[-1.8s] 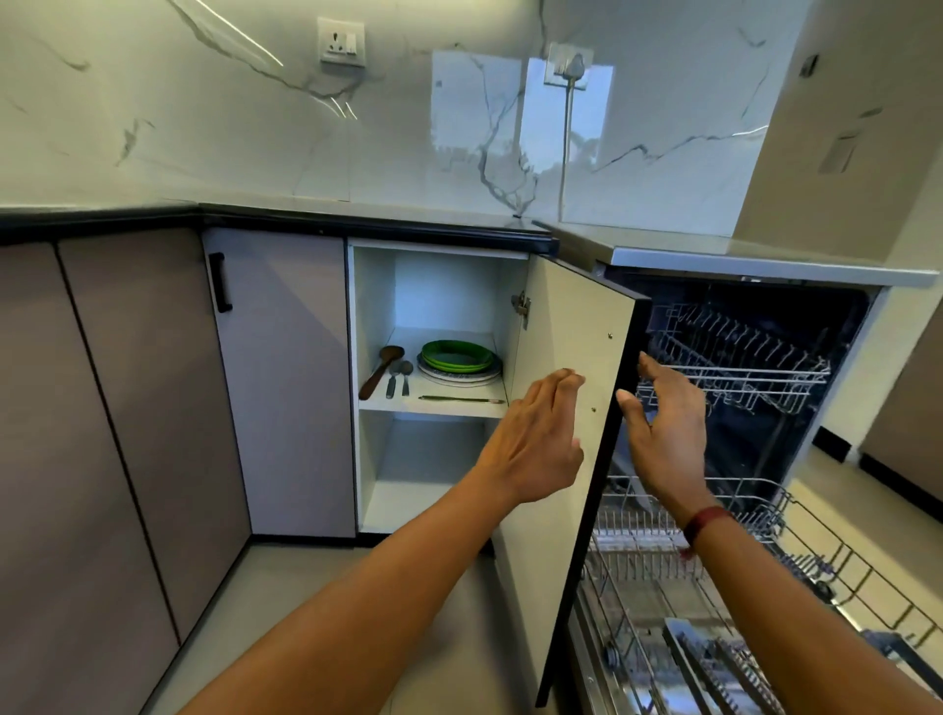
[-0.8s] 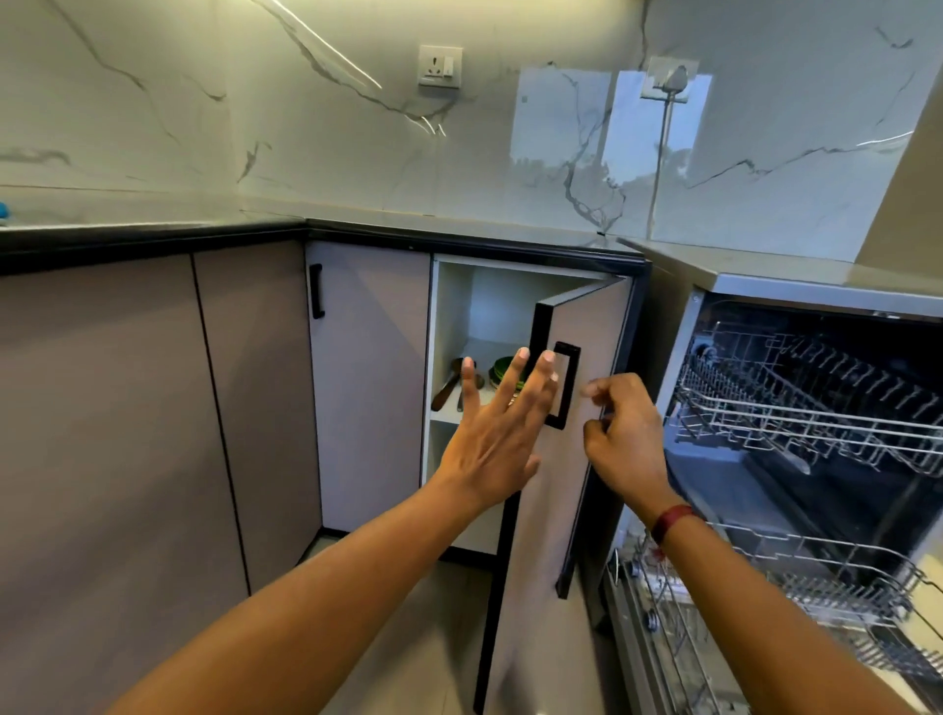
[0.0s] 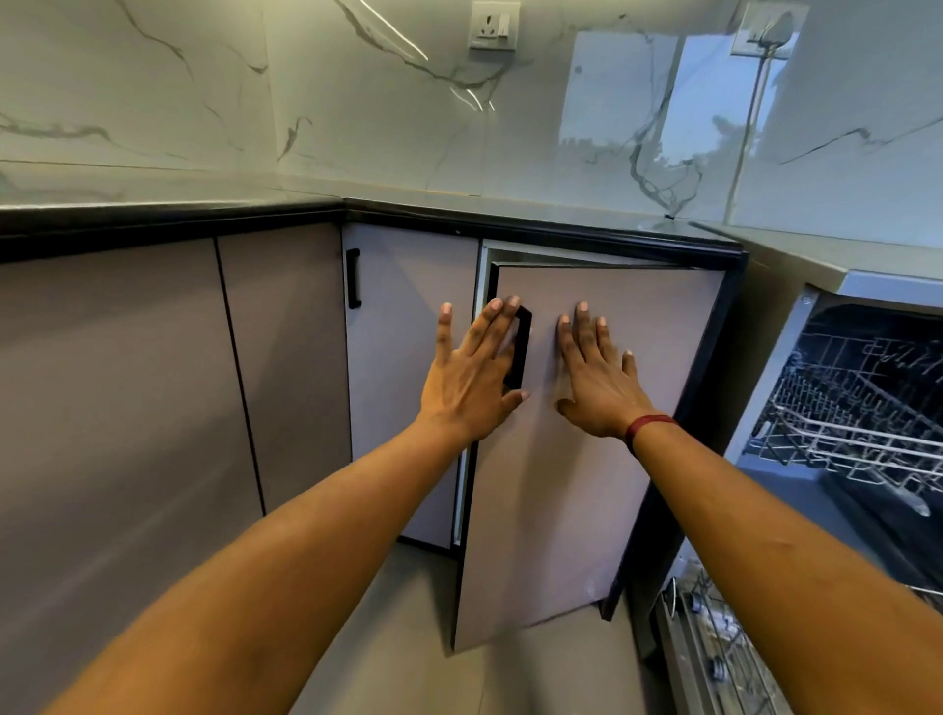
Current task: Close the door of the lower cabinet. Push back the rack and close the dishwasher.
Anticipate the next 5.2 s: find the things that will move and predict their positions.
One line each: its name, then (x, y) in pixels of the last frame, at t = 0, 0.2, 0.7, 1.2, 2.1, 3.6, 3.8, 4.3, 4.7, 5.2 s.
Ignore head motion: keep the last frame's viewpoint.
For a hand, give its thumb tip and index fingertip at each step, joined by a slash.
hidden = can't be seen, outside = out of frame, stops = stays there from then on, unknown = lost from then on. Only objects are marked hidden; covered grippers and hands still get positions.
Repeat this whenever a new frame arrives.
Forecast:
mauve cabinet door with black handle: (572, 450) (568, 434) (570, 416) (575, 409) (577, 403) stops
wire dish rack with cutlery basket: (722, 649) (722, 649) (722, 649) (722, 649) (722, 649) (722, 649) (722, 649) outside outside (911, 686)
left hand: (527, 383)/(522, 312) (515, 357)/(518, 303) (498, 333)/(476, 277) (490, 324)/(492, 265) (497, 331)/(498, 262) outside outside outside outside outside
right hand: (559, 398)/(566, 317) (554, 386)/(552, 313) (567, 367)/(552, 306) (569, 360)/(556, 305) (570, 378)/(556, 325) outside outside outside outside outside

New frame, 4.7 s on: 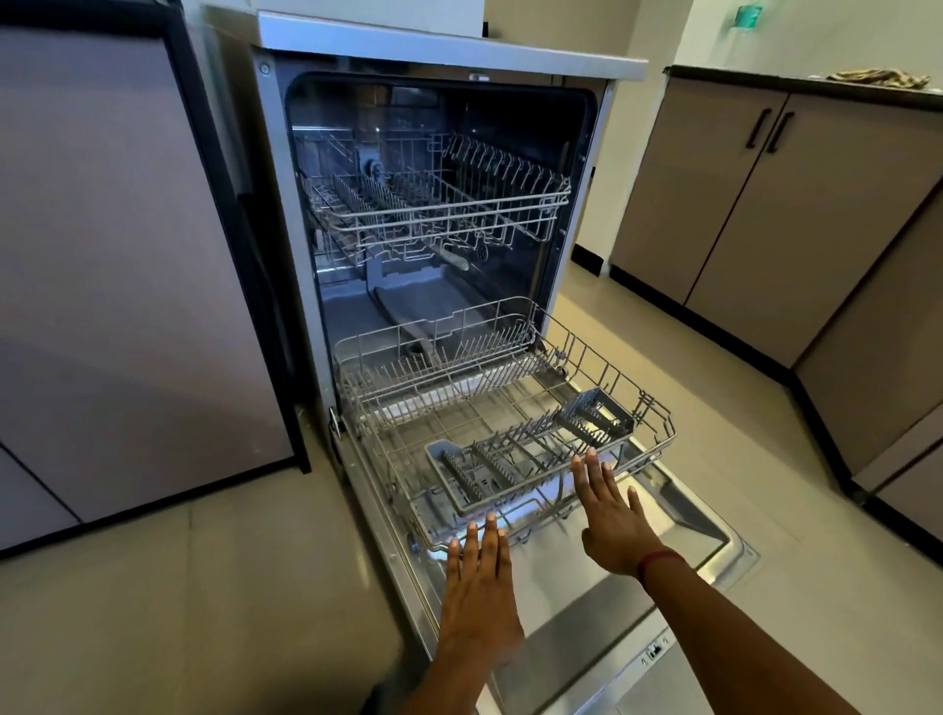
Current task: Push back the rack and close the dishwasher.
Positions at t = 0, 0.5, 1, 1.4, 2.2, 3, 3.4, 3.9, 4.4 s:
wire dish rack with cutlery basket: (497, 420) (475, 386) (458, 360) (442, 342) (431, 321) (431, 335) stops
left hand: (508, 598)/(495, 516) (470, 543)/(464, 471) (440, 495)/(437, 423) (413, 461)/(415, 395) (383, 422)/(394, 365) (376, 412)/(390, 359) (413, 497)/(422, 432) (413, 710)/(406, 605) (460, 673)/(454, 608)
right hand: (598, 529)/(579, 456) (559, 482)/(546, 418) (519, 433)/(508, 377) (502, 399)/(481, 349) (473, 367)/(454, 323) (439, 388)/(434, 344) (466, 479)/(462, 427) (478, 671)/(490, 598) (505, 701)/(500, 634)

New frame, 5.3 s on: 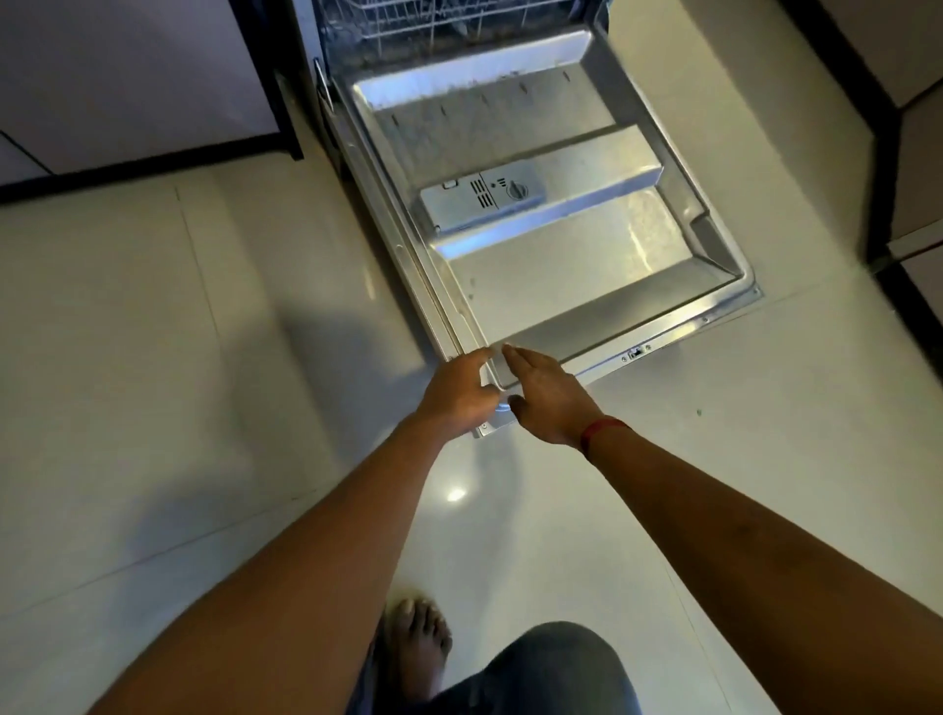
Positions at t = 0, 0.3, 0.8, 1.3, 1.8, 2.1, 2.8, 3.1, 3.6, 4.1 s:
stainless steel dishwasher door: (545, 221) (545, 221) (545, 221) (545, 221) (545, 221) (545, 221) (565, 246) (562, 247) (582, 206) (631, 123)
left hand: (495, 388)/(494, 348) (511, 425)/(505, 389) (634, 449)/(610, 423) (642, 388)/(609, 380) (632, 399)/(623, 407) (607, 378)/(603, 401) (566, 354)/(558, 375) (566, 354)/(557, 369) (592, 325)/(588, 342) (655, 228)/(662, 251)
right hand: (515, 400)/(509, 345) (554, 432)/(549, 375) (646, 454)/(624, 398) (735, 383)/(708, 355) (723, 374)/(707, 376) (690, 357)/(686, 370) (659, 315)/(642, 353) (656, 318)/(640, 346) (716, 285)/(682, 315) (827, 173)/(777, 220)

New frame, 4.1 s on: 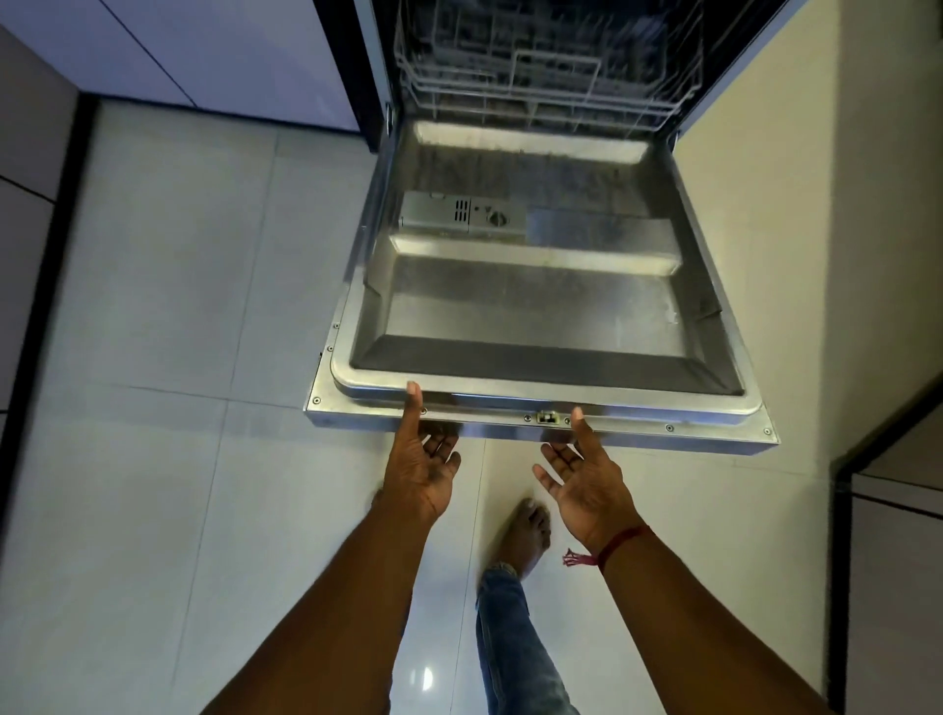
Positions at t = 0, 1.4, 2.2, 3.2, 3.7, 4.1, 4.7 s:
stainless steel dishwasher door: (538, 288) (623, 82) (621, 33) outside outside outside outside
left hand: (419, 395)/(440, 406) (514, 43)/outside (477, 23)/outside outside outside outside outside
right hand: (573, 419)/(556, 425) (705, 262)/(818, 87) (825, 80)/outside outside outside outside outside

